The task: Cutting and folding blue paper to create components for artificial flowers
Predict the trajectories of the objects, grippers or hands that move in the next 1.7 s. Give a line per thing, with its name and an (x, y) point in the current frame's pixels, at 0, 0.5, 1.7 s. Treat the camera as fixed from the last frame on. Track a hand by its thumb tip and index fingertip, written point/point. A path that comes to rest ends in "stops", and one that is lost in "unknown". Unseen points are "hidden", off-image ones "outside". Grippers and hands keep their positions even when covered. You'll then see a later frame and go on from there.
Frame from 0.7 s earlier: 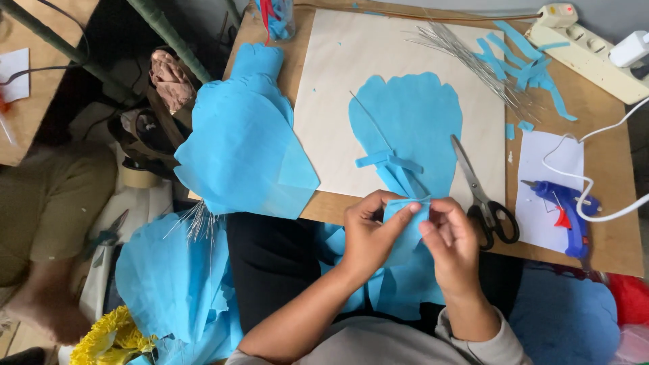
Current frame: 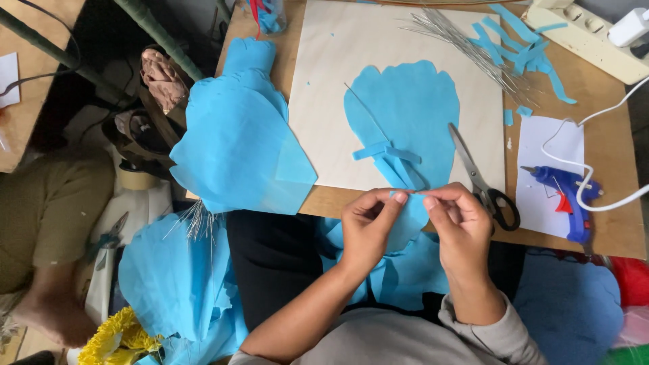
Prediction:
folded blue paper piece: (408, 216) (407, 217) (379, 206)
black-handled scissors: (480, 186) (480, 186) (480, 200)
left hand: (407, 196)/(407, 201) (399, 194)/(400, 198) (394, 196)/(387, 202)
right hand: (427, 201)/(427, 197) (423, 203)/(425, 200) (486, 234)/(485, 202)

